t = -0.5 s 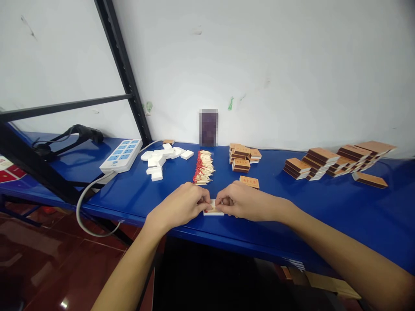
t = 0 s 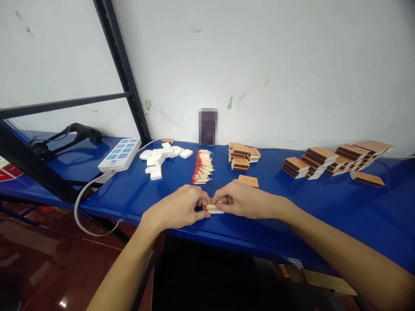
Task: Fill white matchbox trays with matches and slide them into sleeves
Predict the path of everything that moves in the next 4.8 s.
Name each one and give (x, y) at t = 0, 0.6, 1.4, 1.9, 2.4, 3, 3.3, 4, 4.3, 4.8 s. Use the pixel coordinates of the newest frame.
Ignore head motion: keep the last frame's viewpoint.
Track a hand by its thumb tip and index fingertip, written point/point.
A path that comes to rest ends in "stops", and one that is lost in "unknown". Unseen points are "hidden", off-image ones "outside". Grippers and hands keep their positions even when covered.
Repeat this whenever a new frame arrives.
left hand: (212, 214)/(211, 210) (192, 188)/(197, 192) (195, 184)/(196, 187) (195, 184)/(196, 188) (193, 182)/(194, 184) (195, 184)/(195, 189) (197, 184)/(196, 187) (195, 183)/(198, 184) (194, 183)/(198, 185) (192, 185)/(197, 186)
right hand: (220, 207)/(218, 214) (213, 188)/(210, 189) (208, 186)/(205, 187) (212, 187)/(212, 191) (209, 189)/(209, 190) (210, 189)/(211, 191) (211, 185)/(211, 188) (212, 185)/(205, 187) stops

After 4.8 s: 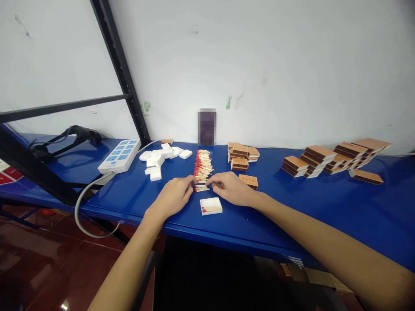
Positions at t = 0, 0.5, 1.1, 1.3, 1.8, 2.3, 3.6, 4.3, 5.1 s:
left hand: (191, 185)/(197, 186) (191, 186)/(197, 187) (191, 185)/(198, 186) (191, 185)/(198, 187) (191, 185)/(197, 184) (191, 185)/(198, 183) (202, 189)/(199, 188) stops
right hand: (214, 186)/(204, 188) (215, 186)/(205, 187) (214, 184)/(203, 185) (214, 184)/(204, 185) (214, 185)/(202, 184) (213, 186)/(201, 184) (205, 189)/(204, 190) stops

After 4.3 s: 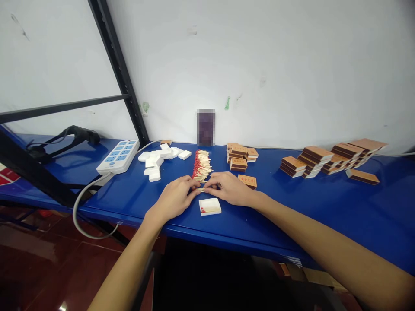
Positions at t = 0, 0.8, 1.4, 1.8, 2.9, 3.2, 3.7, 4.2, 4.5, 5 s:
small bunch of red-tipped matches: (201, 190) (202, 190) (203, 189) (204, 189) (203, 189) (204, 189) (209, 200) (208, 204) stops
left hand: (200, 190)/(200, 190) (199, 187)/(197, 193) (201, 187)/(202, 192) (201, 188)/(203, 185) (199, 190)/(203, 193) (198, 192)/(204, 192) (207, 202)/(209, 206) (203, 204)/(205, 201) (203, 202)/(203, 203) (206, 200)/(202, 203)
right hand: (204, 190)/(203, 192) (206, 190)/(203, 192) (208, 190)/(206, 191) (209, 190)/(207, 191) (210, 190)/(208, 191) (211, 189)/(208, 189) (215, 204)/(215, 202) (215, 204)/(213, 201) (215, 201)/(212, 197) (211, 201)/(211, 197)

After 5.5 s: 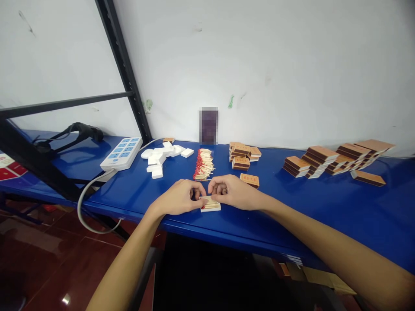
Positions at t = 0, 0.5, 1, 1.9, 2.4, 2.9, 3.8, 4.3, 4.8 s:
left hand: (207, 203)/(206, 201) (193, 182)/(196, 182) (194, 184)/(198, 182) (194, 184)/(199, 184) (195, 185)/(198, 185) (196, 187)/(197, 188) (202, 187)/(201, 184) (200, 186)/(201, 183) (200, 186)/(201, 177)
right hand: (215, 198)/(211, 196) (213, 183)/(209, 184) (213, 183)/(210, 186) (213, 176)/(209, 169) (208, 172)/(207, 171) (212, 177)/(212, 177) (214, 177)/(215, 178) (217, 174)/(217, 174) (213, 176)/(212, 178)

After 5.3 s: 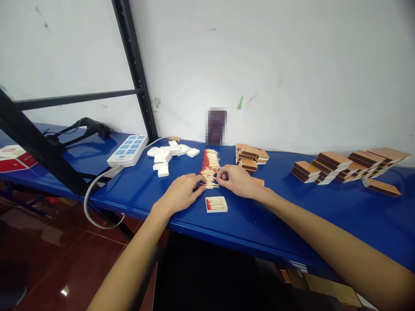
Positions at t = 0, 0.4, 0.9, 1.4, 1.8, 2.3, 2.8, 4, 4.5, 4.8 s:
left hand: (207, 187)/(208, 183) (206, 187)/(205, 181) (206, 186)/(208, 181) (207, 186)/(208, 184) (207, 186)/(208, 184) (199, 181)/(206, 175) (203, 185)/(206, 179) (206, 184)/(207, 178) (209, 187)/(213, 181) (209, 187)/(213, 181)
right hand: (219, 179)/(219, 182) (220, 180)/(221, 183) (223, 175)/(223, 170) (219, 173)/(218, 172) (221, 177)/(223, 181) (218, 184)/(220, 187) (220, 178)/(220, 181) (219, 154)/(209, 153) (220, 154)/(211, 152) (224, 154)/(217, 152)

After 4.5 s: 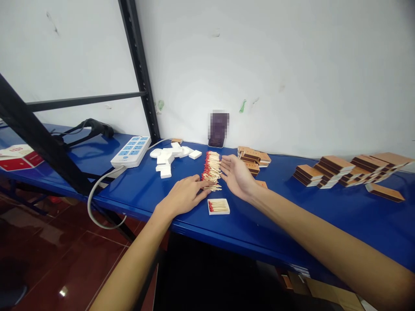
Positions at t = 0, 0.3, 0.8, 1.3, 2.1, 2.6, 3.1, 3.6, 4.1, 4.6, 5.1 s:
left hand: (211, 189)/(215, 183) (211, 189)/(215, 183) (211, 188)/(214, 183) (211, 188)/(213, 184) (203, 185)/(205, 178) (207, 187)/(209, 173) (207, 187)/(209, 176) (208, 188)/(210, 174) (199, 187)/(206, 175) (207, 190)/(209, 177) (209, 187)/(209, 177)
right hand: (222, 157)/(214, 154) (227, 156)/(219, 154) (221, 153)/(210, 154) (224, 179)/(212, 171) (212, 179)/(208, 179) (219, 176)/(216, 172) (220, 180)/(216, 181) (224, 178)/(220, 178) (223, 184)/(227, 187) (221, 186)/(228, 189) (219, 186)/(229, 189)

